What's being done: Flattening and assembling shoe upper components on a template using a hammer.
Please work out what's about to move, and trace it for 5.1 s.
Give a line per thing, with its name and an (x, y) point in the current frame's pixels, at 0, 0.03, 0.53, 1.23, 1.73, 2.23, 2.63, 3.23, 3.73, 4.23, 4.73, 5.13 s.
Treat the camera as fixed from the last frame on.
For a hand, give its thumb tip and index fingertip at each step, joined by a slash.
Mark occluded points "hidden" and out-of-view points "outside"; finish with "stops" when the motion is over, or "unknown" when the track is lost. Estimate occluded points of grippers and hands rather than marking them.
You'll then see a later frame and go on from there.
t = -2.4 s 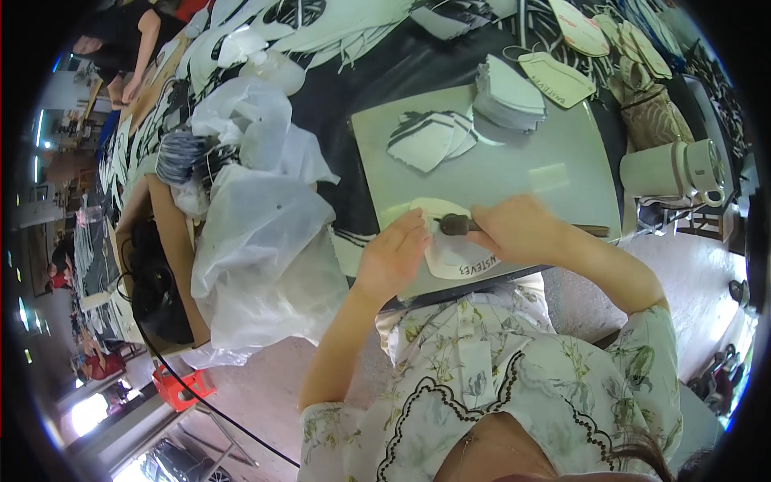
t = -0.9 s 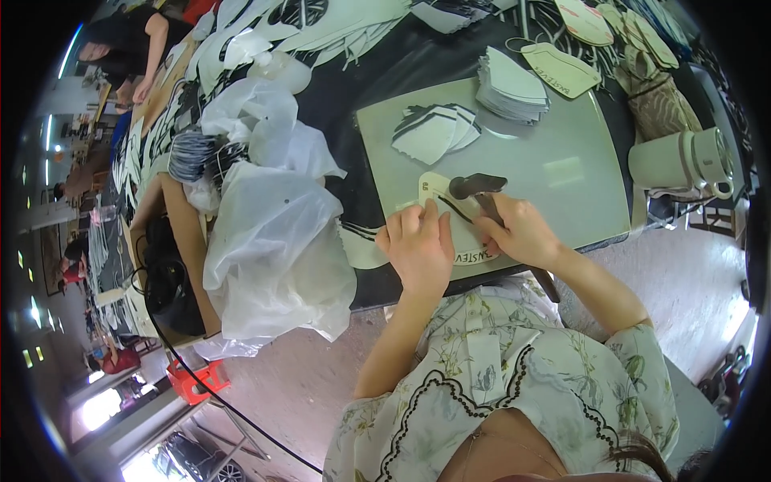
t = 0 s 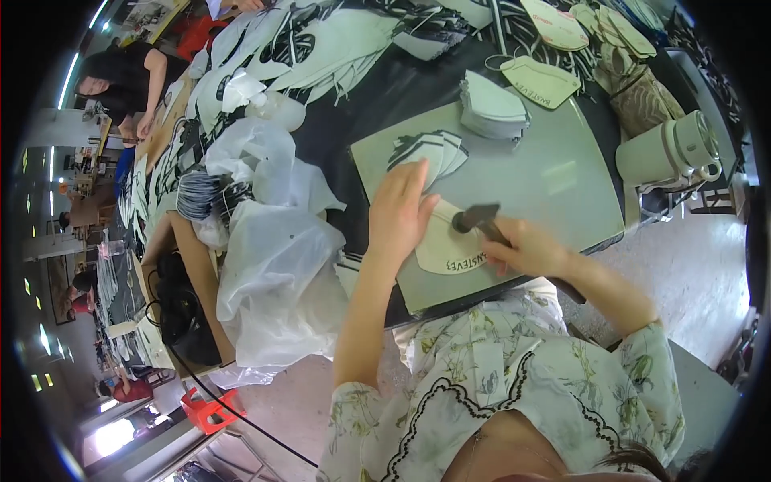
wooden-handled hammer: (508, 246) (505, 241) (503, 200) (508, 223) (505, 223) (489, 222) (485, 221) (519, 234) (510, 240) (514, 230) (514, 234) (512, 237)
white black-edged shoe piece: (419, 160) (417, 156) (459, 216) (447, 236) (447, 235) (447, 235) (447, 240) (458, 250) (460, 254) (464, 252) stops
left hand: (423, 192)/(418, 172) (425, 192)/(422, 171) (452, 234)/(447, 215) (439, 233)/(429, 237) (437, 232)/(428, 234) (440, 232)/(422, 237) (438, 244)/(422, 249) (445, 256)/(440, 229) (449, 244)/(453, 233) (449, 248)/(462, 238) (451, 249)/(459, 237) (454, 237)/(450, 233)
right hand: (483, 242)/(492, 243) (484, 243)/(492, 244) (474, 206)/(487, 192) (488, 220)/(493, 222) (482, 225)/(493, 221) (472, 233)/(487, 213) (472, 237)/(486, 211) (493, 237)/(508, 228) (499, 249)/(519, 241) (504, 243)/(524, 233) (499, 243)/(524, 235) (507, 246)/(523, 236)

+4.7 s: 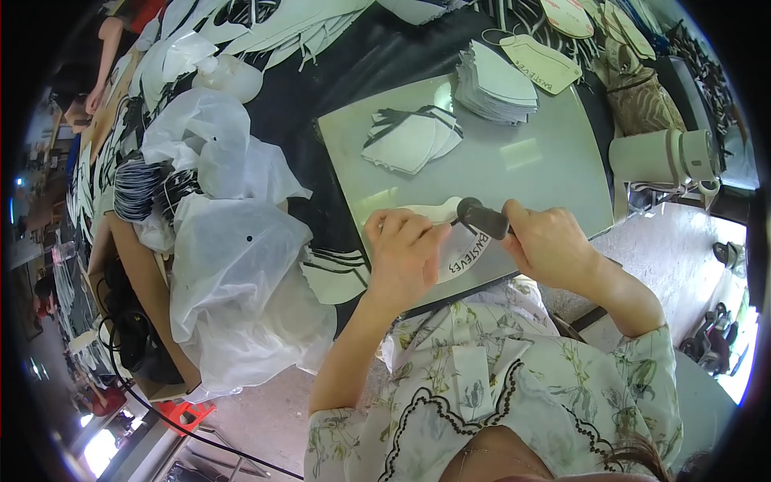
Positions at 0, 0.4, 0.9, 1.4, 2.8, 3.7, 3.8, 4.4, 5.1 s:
wooden-handled hammer: (508, 228) (503, 229) (500, 230) (499, 231) (474, 228) (460, 224) (457, 222) (467, 219) (495, 219)
cream lettered template: (442, 237) (443, 236) (440, 236) (439, 237) (428, 239) (426, 237) (427, 240) (436, 239) (433, 237)
white black-edged shoe piece: (449, 247) (455, 245) (452, 245) (447, 247) (434, 252) (427, 252) (428, 253) (436, 249) (431, 243)
left hand: (435, 242)/(445, 230) (438, 228)/(435, 225) (435, 247)/(443, 227) (423, 246)/(433, 229) (418, 253)/(419, 233) (406, 247)/(398, 226) (408, 247)/(389, 225) (407, 239)/(382, 201) (401, 236)/(386, 216)
right hand: (492, 238)/(518, 229) (497, 239)/(514, 229) (486, 241)/(512, 230) (489, 241)/(510, 229) (462, 239)/(483, 222) (445, 238)/(468, 222) (441, 235)/(465, 219) (453, 232)/(475, 218) (473, 229)/(488, 231)

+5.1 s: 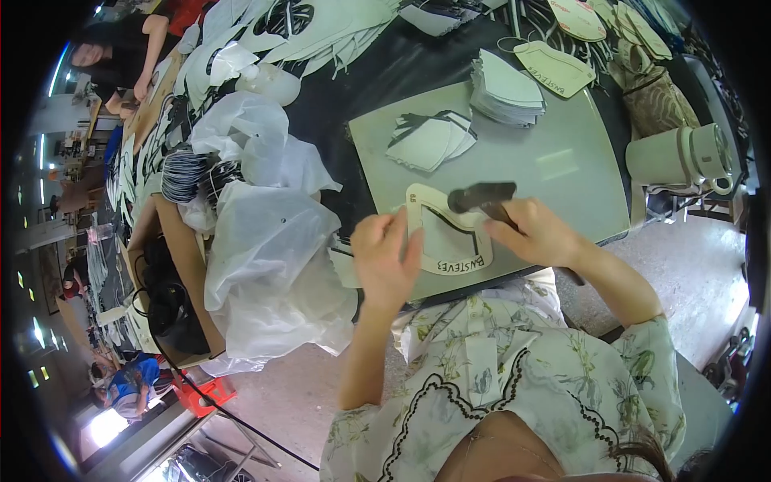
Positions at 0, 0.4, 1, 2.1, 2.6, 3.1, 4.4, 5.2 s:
wooden-handled hammer: (506, 217) (492, 218) (505, 195) (514, 193) (510, 195) (509, 196) (508, 216) (512, 224)
white black-edged shoe piece: (446, 237) (445, 240) (354, 271) stops
white black-edged shoe piece: (422, 145) (422, 145) (422, 145) (428, 236) (451, 233) (450, 233) (444, 233) (458, 237)
left hand: (420, 231)/(406, 211) (426, 225)/(421, 222) (351, 241)/(338, 232) (411, 243)/(409, 214) (437, 238)/(457, 210) (439, 234)/(450, 194) (444, 248)/(414, 207) (450, 233)/(459, 222)
right hand: (484, 225)/(500, 229) (465, 207)/(477, 222) (483, 185)/(493, 203) (491, 179)/(496, 193) (485, 184)/(491, 196) (484, 183)/(495, 199) (493, 225)/(509, 215) (501, 234)/(520, 224)

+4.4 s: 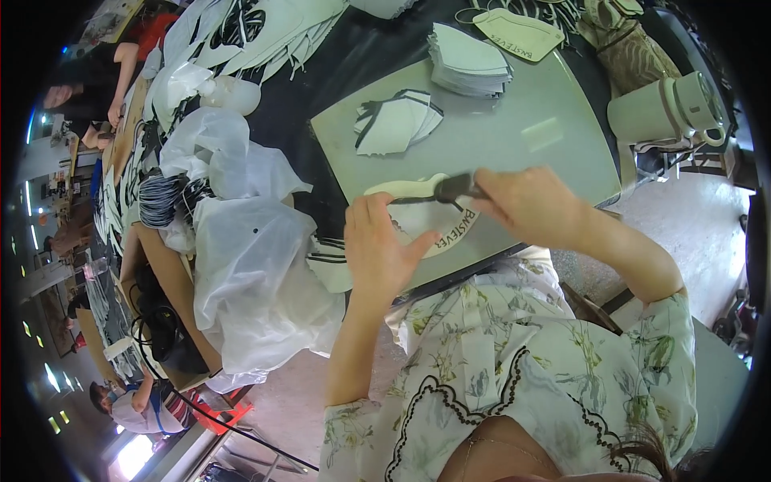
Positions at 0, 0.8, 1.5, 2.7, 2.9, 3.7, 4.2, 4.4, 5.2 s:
wooden-handled hammer: (489, 193) (495, 201) (489, 202) (475, 205) (474, 205) (461, 198) (454, 199) (452, 191) (442, 189)
white black-edged shoe piece: (423, 219) (440, 222) (431, 224) (419, 229) stops
left hand: (427, 235)/(390, 197) (431, 218)/(438, 206) (412, 224)/(422, 206) (402, 224)/(407, 206) (403, 227)/(406, 206) (403, 224)/(398, 206) (405, 224)/(398, 208) (405, 223)/(400, 211) (405, 219)/(384, 223)
right hand: (473, 205)/(490, 191) (485, 213)/(503, 200) (479, 214)/(501, 200) (461, 219)/(481, 201) (463, 220)/(480, 201) (442, 211)/(466, 195) (436, 208)/(458, 193) (436, 203)/(458, 188) (423, 206)/(444, 186)

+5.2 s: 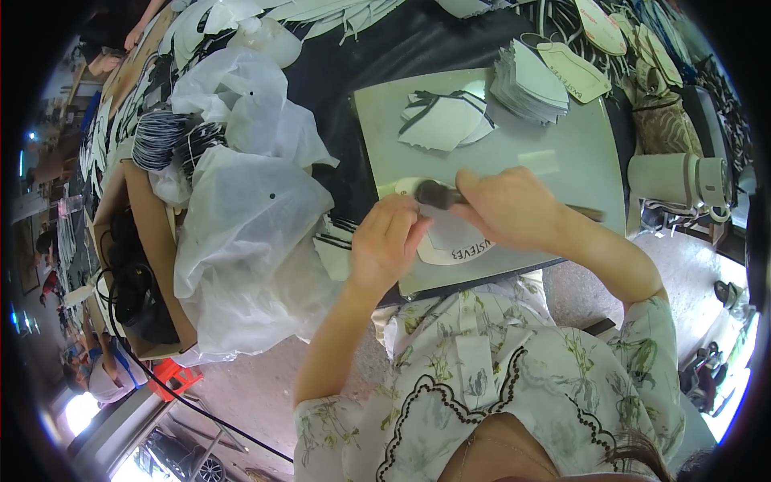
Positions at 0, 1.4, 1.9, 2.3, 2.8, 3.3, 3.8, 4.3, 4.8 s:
wooden-handled hammer: (476, 199) (507, 217) (518, 220) (512, 219) (503, 217) (502, 218) (498, 213) (489, 201) (485, 198)
white black-edged shoe piece: (447, 231) (359, 253) (347, 254) stops
white black-edged shoe piece: (438, 124) (438, 124) (438, 124) (436, 177) (450, 225) (452, 224) (455, 226) (450, 231) (453, 239)
left hand: (427, 219)/(409, 220) (350, 243)/(340, 241) (393, 154)/(375, 140) (423, 183)/(419, 166) (440, 225)/(441, 187) (442, 225)/(440, 189) (443, 224)/(441, 187) (438, 237)/(421, 201) (442, 245)/(428, 215)
right hand: (455, 211)/(478, 197) (484, 237)/(496, 216) (500, 228)/(515, 221) (488, 228)/(504, 224) (488, 232)/(496, 218) (489, 230)/(495, 218) (477, 234)/(492, 217) (476, 229)/(491, 200) (478, 229)/(488, 197)

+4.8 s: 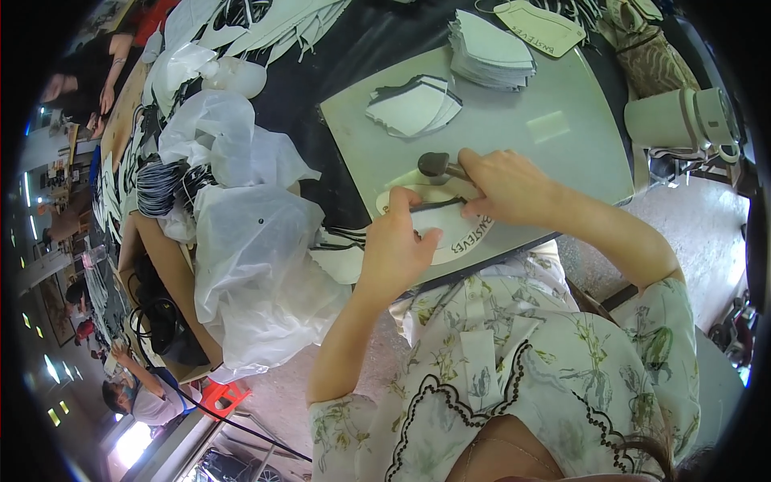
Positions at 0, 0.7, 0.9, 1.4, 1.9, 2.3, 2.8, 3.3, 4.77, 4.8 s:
wooden-handled hammer: (472, 177) (509, 214) (513, 210) (516, 208) (518, 217) (516, 219) (515, 222) (512, 212) (490, 212) (488, 209)
white black-edged shoe piece: (442, 225) (451, 230) (459, 227) (462, 226) (463, 227) (463, 227) (461, 231) (455, 228) (444, 231) (443, 230)
left hand: (436, 232)/(417, 205) (440, 225)/(444, 203) (443, 227)/(454, 210) (440, 227)/(457, 208) (449, 217)/(454, 204) (447, 222)/(450, 209) (447, 227)/(451, 209) (431, 224)/(440, 210) (436, 232)/(423, 208) (436, 231)/(423, 207)
right hand: (470, 209)/(475, 176) (502, 226)/(523, 216) (498, 221)/(526, 216) (501, 218)/(529, 213) (502, 227)/(529, 220) (501, 226)/(529, 221) (498, 226)/(527, 220) (502, 223)/(525, 212) (472, 221)/(498, 205) (470, 221)/(496, 204)

